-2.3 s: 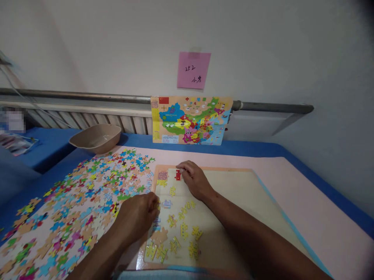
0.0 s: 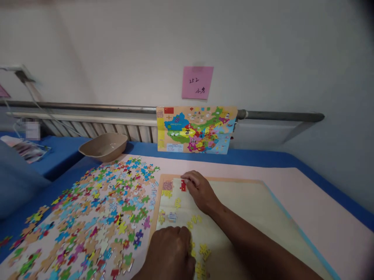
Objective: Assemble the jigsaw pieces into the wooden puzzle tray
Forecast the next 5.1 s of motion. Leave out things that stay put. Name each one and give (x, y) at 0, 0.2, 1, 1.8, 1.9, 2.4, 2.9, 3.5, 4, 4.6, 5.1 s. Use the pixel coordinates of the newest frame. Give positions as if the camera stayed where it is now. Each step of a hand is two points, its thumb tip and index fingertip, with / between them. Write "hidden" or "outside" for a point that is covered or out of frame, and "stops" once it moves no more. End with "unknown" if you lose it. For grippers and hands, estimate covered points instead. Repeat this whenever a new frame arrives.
left hand: (185, 258)/(186, 245) (183, 260)/(187, 243) (157, 203)/(160, 203) (156, 199)/(160, 202) (156, 202)/(160, 207) (164, 212)/(168, 214) (163, 212)/(168, 213) (163, 212)/(168, 212) (164, 211)/(168, 209) (156, 203)/(160, 208) (156, 206)/(160, 205)
right hand: (186, 179)/(181, 180) (186, 179)/(181, 180) (185, 180)/(180, 182) (181, 186)/(175, 188) (178, 189)/(173, 191) (176, 199)/(166, 197) (175, 199)/(167, 199) stops

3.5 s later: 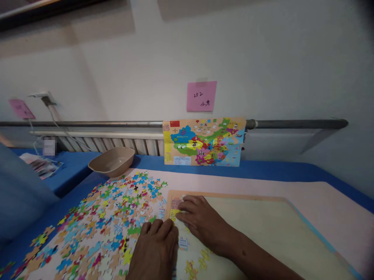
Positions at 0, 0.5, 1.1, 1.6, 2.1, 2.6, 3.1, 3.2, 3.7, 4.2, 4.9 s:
left hand: (173, 237)/(177, 237) (173, 235)/(178, 234) (164, 226)/(169, 232) (165, 229)/(169, 228) (164, 225)/(168, 224) (166, 222)/(167, 229) (166, 220)/(166, 230) (165, 220)/(166, 229) (162, 222)/(167, 227) (166, 221)/(169, 230) (165, 228)/(169, 226)

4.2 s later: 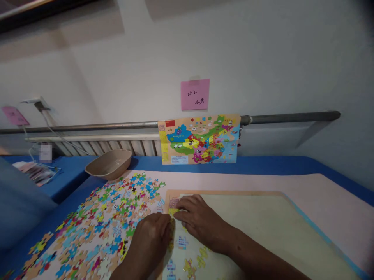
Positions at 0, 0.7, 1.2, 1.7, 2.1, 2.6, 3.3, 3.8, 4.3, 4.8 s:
left hand: (164, 221)/(167, 230) (164, 228)/(167, 226) (164, 228)/(167, 224) (164, 226)/(166, 228) (164, 222)/(166, 228) (159, 216)/(165, 222) (162, 225)/(166, 232) (166, 221)/(168, 231) stops

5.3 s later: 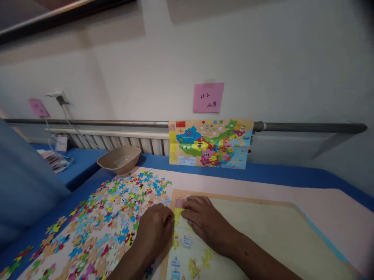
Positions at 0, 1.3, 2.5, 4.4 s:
left hand: (166, 216)/(171, 223) outside outside/(93, 279) outside/(69, 253)
right hand: (189, 221)/(180, 218) (191, 205)/(195, 213) (197, 196)/(204, 206) (197, 197)/(204, 205)

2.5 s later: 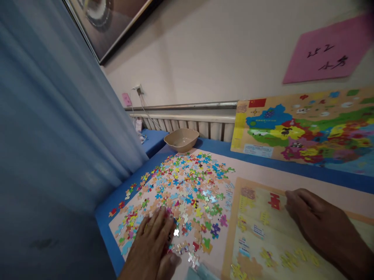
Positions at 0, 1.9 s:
left hand: (174, 251)/(176, 218) (155, 215)/(156, 196)

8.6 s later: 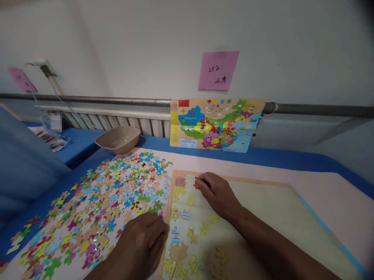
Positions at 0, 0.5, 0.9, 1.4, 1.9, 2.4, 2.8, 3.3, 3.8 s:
left hand: (161, 230)/(162, 243) (170, 245)/(167, 260) (170, 260)/(174, 264) (168, 258)/(174, 259) (167, 260)/(173, 258) (164, 258)/(171, 255) (167, 255)/(176, 258) (162, 245)/(173, 249) (142, 228)/(147, 235)

